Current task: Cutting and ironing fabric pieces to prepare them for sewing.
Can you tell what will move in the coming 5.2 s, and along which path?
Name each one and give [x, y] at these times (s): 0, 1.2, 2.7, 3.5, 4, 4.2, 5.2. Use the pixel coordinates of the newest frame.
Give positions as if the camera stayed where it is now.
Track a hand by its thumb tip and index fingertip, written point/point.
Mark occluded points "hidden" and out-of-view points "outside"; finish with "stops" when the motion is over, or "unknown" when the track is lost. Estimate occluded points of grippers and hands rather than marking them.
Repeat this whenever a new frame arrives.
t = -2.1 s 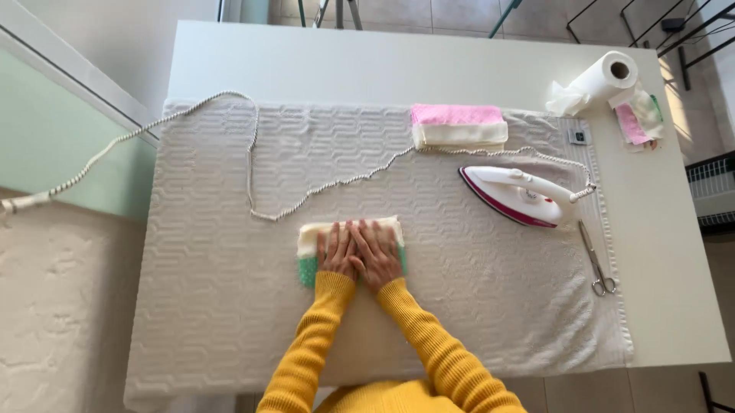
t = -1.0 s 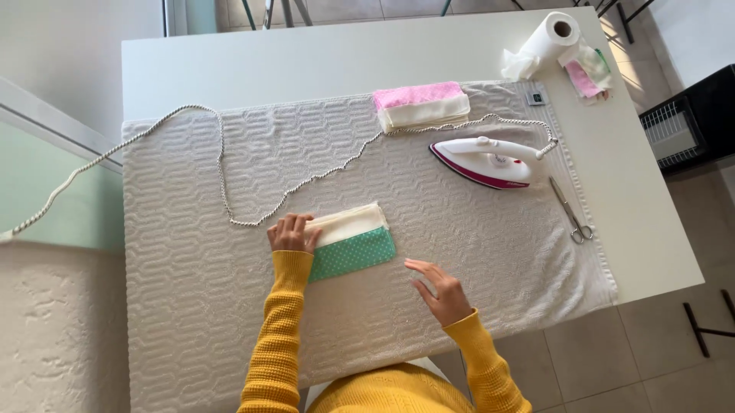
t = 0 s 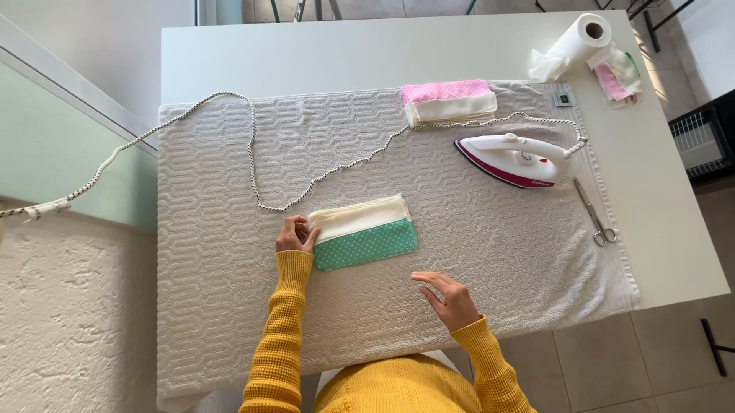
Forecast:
white and magenta iron: [510, 159] [510, 159] [510, 159] [523, 161] [493, 242] [483, 218] [492, 250]
green polka-dot and cream fabric piece: [362, 232] [406, 253] [479, 251] [496, 249] [493, 243] stops
left hand: [318, 229]/[306, 222] [411, 293]/[417, 289] [469, 304]/[445, 281] [502, 254]/[488, 220] [406, 289]/[396, 274] stops
right hand: [419, 290]/[413, 275] [442, 261]/[416, 258] [499, 300]/[508, 262] [541, 147]/[549, 126] [495, 242]/[500, 226] [482, 223]/[493, 217] [486, 261]/[493, 251]

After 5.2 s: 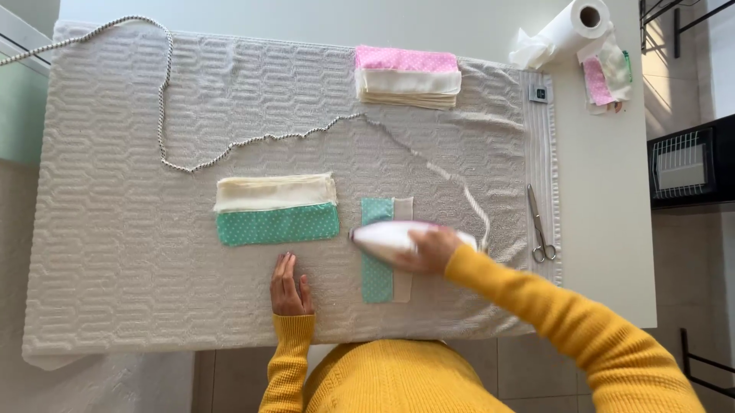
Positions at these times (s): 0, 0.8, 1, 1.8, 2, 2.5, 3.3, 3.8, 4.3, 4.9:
white and magenta iron: [411, 247] [413, 272] [411, 230] [478, 175] [487, 168] [487, 168] [487, 168] [487, 168] [487, 168] [481, 176]
green polka-dot and cream fabric piece: [387, 252] [387, 252] [387, 252] [386, 239] [385, 232] [395, 239] stops
left hand: [302, 278]/[293, 260] [303, 277]/[295, 260] [303, 277]/[294, 260] [419, 257]/[407, 220] [423, 289]/[420, 249] [384, 222]/[382, 198] [382, 212]/[383, 211] [389, 225]/[397, 206] [389, 228]/[394, 208] [392, 230]/[396, 208]
right hand: [400, 259]/[413, 247] [399, 288]/[417, 271] [396, 240]/[415, 230] [461, 178]/[483, 170] [437, 180]/[445, 171] [392, 214]/[396, 200] [410, 213]/[409, 209] [409, 215]/[405, 211] [413, 216]/[406, 208] [467, 183]/[495, 170]

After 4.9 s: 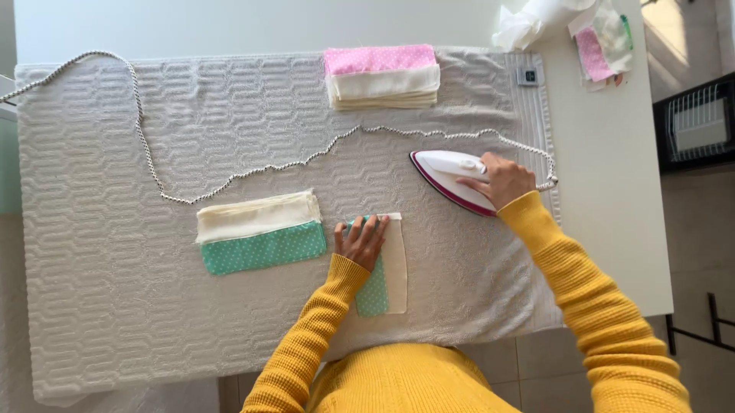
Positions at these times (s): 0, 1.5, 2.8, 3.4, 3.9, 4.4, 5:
white and magenta iron: [467, 181] [417, 206] [388, 207] [404, 201] [478, 181] [461, 195] [452, 191]
green polka-dot and cream fabric piece: [380, 264] [373, 260] [373, 260] [373, 260] [374, 241] [388, 247] [397, 263]
left hand: [382, 238]/[384, 216] [346, 215]/[346, 212] [285, 271]/[288, 266] [311, 260]/[308, 249] [370, 243]/[373, 231] [382, 265]/[386, 249] [392, 276]/[392, 249]
right hand: [457, 185]/[486, 168] [408, 219]/[424, 202] [373, 216]/[394, 201] [401, 192]/[406, 180] [492, 159]/[495, 175] [456, 188]/[460, 184] [409, 257]/[406, 248]

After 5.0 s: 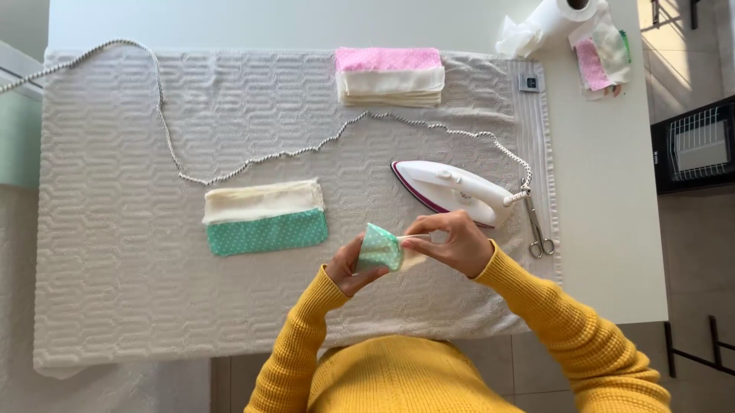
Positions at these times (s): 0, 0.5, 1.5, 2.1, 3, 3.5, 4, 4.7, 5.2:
green polka-dot and cream fabric piece: [390, 250] [404, 263] [399, 299] [384, 264] [383, 259] [383, 262] [383, 262] [386, 267] [385, 271]
left hand: [387, 270]/[388, 245] [384, 251]/[381, 249] [367, 270]/[365, 276] [367, 226]/[361, 220] [372, 226]/[364, 214] [380, 226]/[369, 216] [370, 225]/[360, 220] [371, 264]/[371, 261] [372, 269]/[372, 266]
right hand: [404, 250]/[401, 242] [417, 265]/[421, 257] [420, 288]/[419, 285] [389, 232]/[392, 224] [384, 226]/[393, 221] [385, 227]/[388, 223] [386, 227]/[389, 224] [404, 263]/[409, 260] [400, 264]/[405, 260]

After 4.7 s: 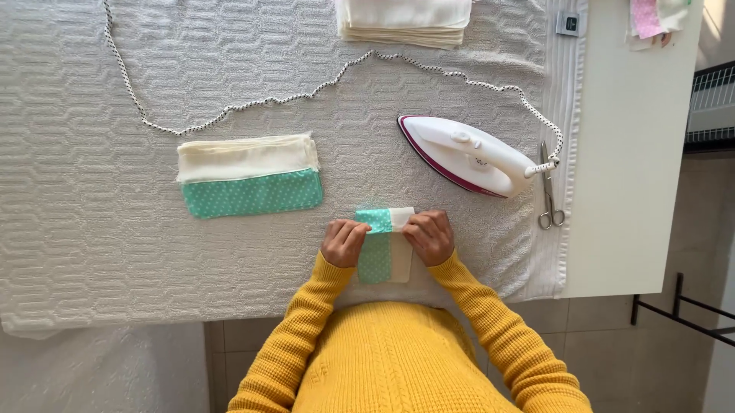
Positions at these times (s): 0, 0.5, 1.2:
left hand: [365, 230]/[365, 228] [366, 236]/[367, 232] [379, 235]/[375, 234]

